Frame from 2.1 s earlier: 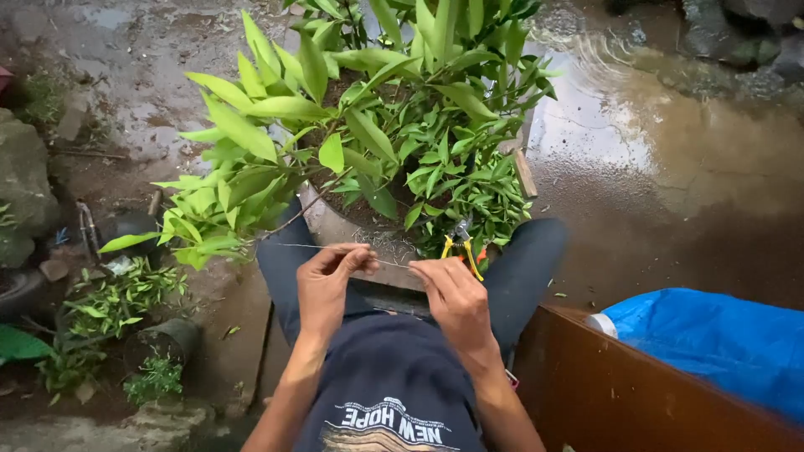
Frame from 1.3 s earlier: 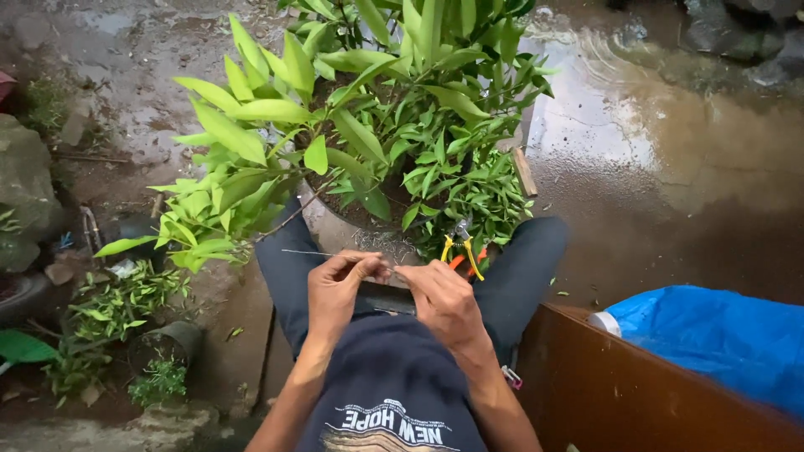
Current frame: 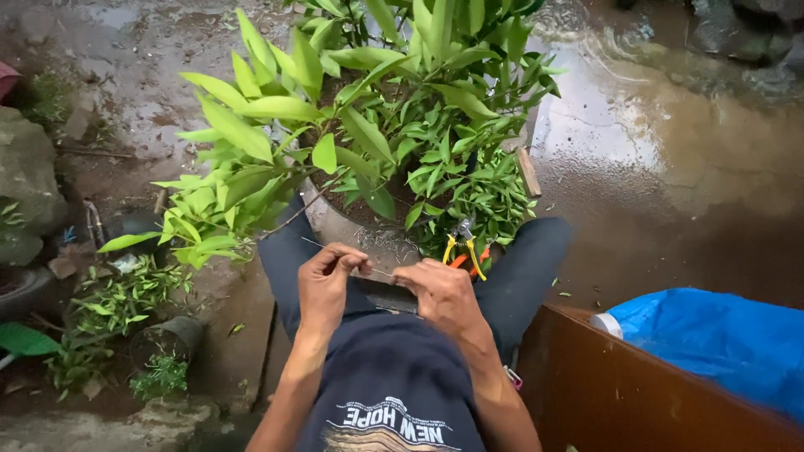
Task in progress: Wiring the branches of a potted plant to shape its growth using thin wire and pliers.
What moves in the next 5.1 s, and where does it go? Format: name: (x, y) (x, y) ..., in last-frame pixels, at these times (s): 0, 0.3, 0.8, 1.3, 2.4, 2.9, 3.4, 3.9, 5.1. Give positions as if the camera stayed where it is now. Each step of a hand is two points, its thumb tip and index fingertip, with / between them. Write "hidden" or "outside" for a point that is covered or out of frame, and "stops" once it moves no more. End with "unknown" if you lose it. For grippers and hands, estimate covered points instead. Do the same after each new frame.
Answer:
long thin wire: (369, 269) (372, 262) (377, 269) (358, 257) (348, 257) (349, 248) (346, 262) (351, 259) (362, 251)
left hand: (358, 250)/(367, 258) (359, 250)/(366, 253) (384, 264)/(385, 267) (359, 253)/(360, 252) (341, 247)/(345, 250) (350, 245)/(351, 243) (387, 269)/(381, 266) (378, 267)/(377, 264) (359, 248)/(361, 244)
right hand: (402, 274)/(390, 278) (407, 269)/(395, 273) (412, 267)/(397, 268) (404, 263)/(388, 267) (394, 272)/(381, 268) (403, 262)/(393, 256) (402, 274)/(392, 267) (408, 279)/(398, 273) (409, 274)/(400, 264)

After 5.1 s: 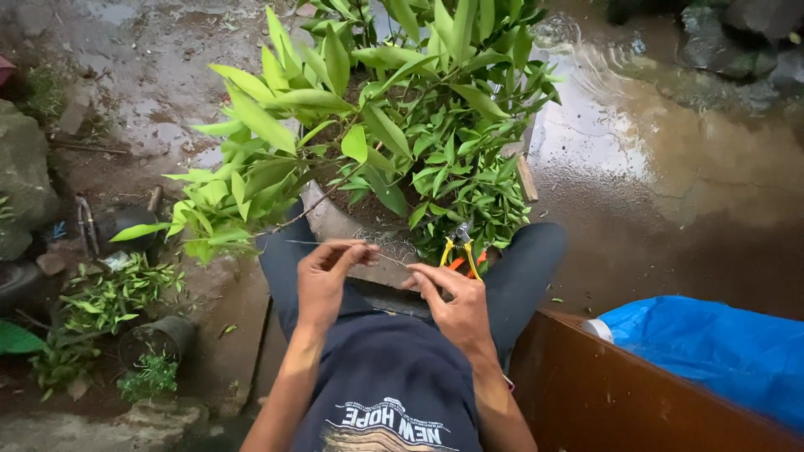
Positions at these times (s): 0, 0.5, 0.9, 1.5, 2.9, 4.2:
long thin wire: (369, 249) (369, 250) (370, 261) (383, 259) (376, 253) (382, 259)
left hand: (366, 246)/(368, 243) (361, 247)/(363, 244) (358, 251)/(362, 248) (367, 256)/(376, 249) (379, 252)/(385, 248) (377, 260)/(377, 250)

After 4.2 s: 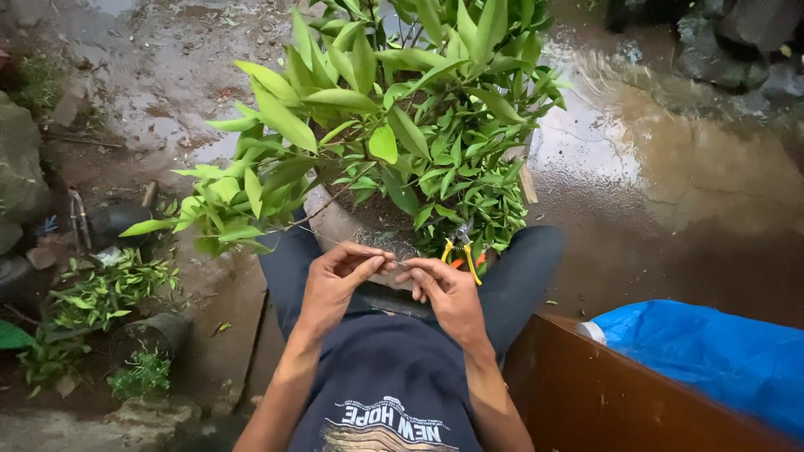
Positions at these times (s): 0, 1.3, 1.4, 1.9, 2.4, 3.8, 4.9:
left hand: (382, 260)/(383, 251) (373, 250)/(377, 244) (373, 249)/(376, 244) (369, 249)/(374, 244) (373, 251)/(377, 247) (297, 212)/(298, 202) (342, 265)/(374, 273)
right hand: (416, 269)/(402, 264) (415, 269)/(404, 261) (412, 271)/(401, 263) (417, 272)/(414, 251) (411, 271)/(397, 264) (429, 219)/(428, 217) (418, 280)/(410, 273)

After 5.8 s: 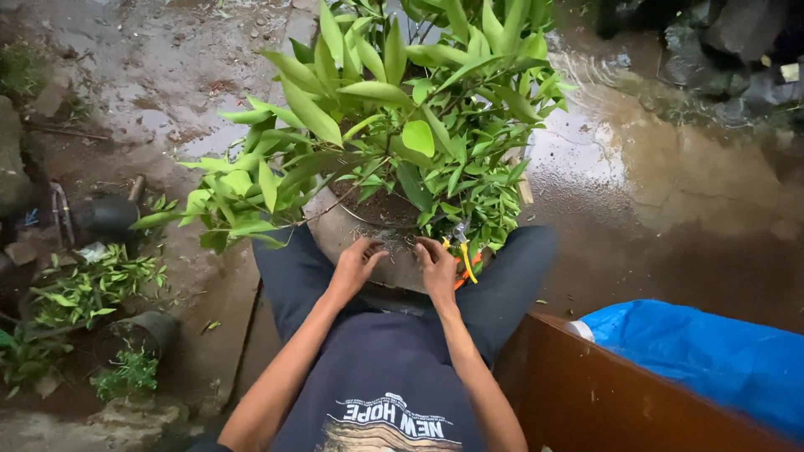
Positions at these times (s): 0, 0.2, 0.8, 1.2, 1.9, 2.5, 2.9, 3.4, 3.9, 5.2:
short bent wire piece: hidden (395, 242) (405, 249) (405, 252) (413, 258) (419, 261) (417, 260) (415, 261) (412, 268) (419, 268)
left hand: (388, 251)/(380, 248) (389, 246)/(383, 232) (396, 245)/(397, 242) (394, 252)/(400, 249) (409, 263)/(406, 253) (417, 263)/(410, 261) (409, 259)/(406, 254) (406, 255)/(412, 265) (398, 253)/(409, 268) (423, 279)/(420, 258)
right hand: (420, 245)/(418, 237) (412, 249)/(408, 241) (418, 252)/(415, 239) (417, 261)/(413, 253) (425, 258)/(417, 254) (430, 260)/(426, 256) (419, 268)/(421, 255) (422, 266)/(421, 254) (417, 267)/(418, 260) (438, 261)/(429, 259)

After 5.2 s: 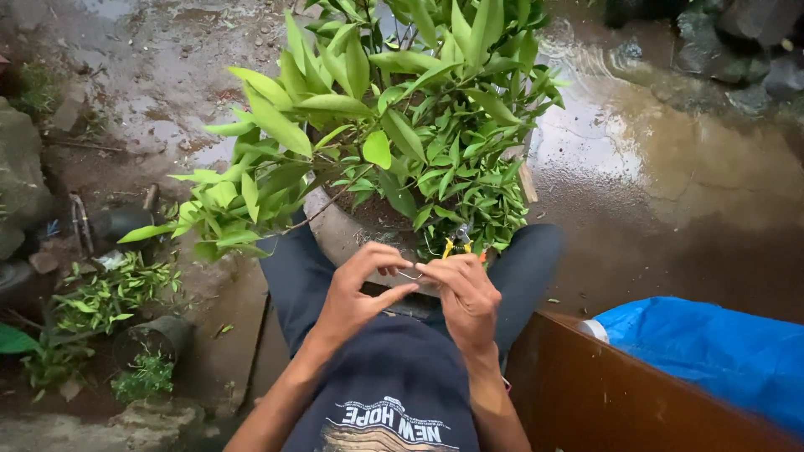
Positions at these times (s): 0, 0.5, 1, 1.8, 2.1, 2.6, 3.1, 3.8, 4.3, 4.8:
left hand: (415, 286)/(411, 264) (407, 277)/(408, 277) (415, 280)/(411, 277) (400, 269)/(392, 274) (400, 270)/(396, 269) (398, 271)/(394, 269) (393, 271)/(398, 269) (398, 268)/(405, 269) (397, 268)/(403, 269) (399, 264)/(397, 266)
right hand: (430, 267)/(420, 265) (427, 281)/(417, 274) (433, 273)/(423, 269) (418, 282)/(417, 269) (414, 277)/(410, 262) (408, 279)/(405, 265) (406, 276)/(406, 261) (411, 273)/(403, 264) (416, 271)/(404, 274) (413, 270)/(405, 271)

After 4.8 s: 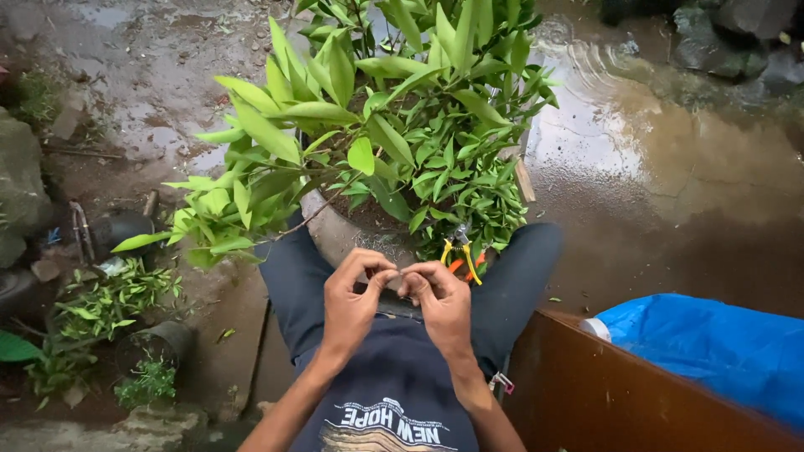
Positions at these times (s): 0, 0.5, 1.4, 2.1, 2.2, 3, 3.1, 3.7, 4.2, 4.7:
short bent wire piece: (400, 272) (407, 272) (404, 271) (406, 272) (407, 272) (402, 269) (399, 270) (390, 278) (398, 263) (402, 299)
left hand: (395, 266)/(393, 268) (407, 274)/(402, 272) (391, 265)/(403, 264) (404, 276)/(401, 273) (404, 275)/(401, 273) (400, 272)/(405, 265) (392, 267)/(401, 263) (381, 258)/(388, 274) (398, 268)/(396, 265) (405, 305)/(398, 306)
right hand: (409, 272)/(401, 272) (419, 272)/(411, 270) (417, 271)/(409, 271) (416, 270)/(409, 268) (417, 272)/(412, 268) (412, 274)/(405, 265) (405, 279)/(400, 266) (398, 289)/(391, 276) (402, 276)/(398, 267) (409, 300)/(403, 300)

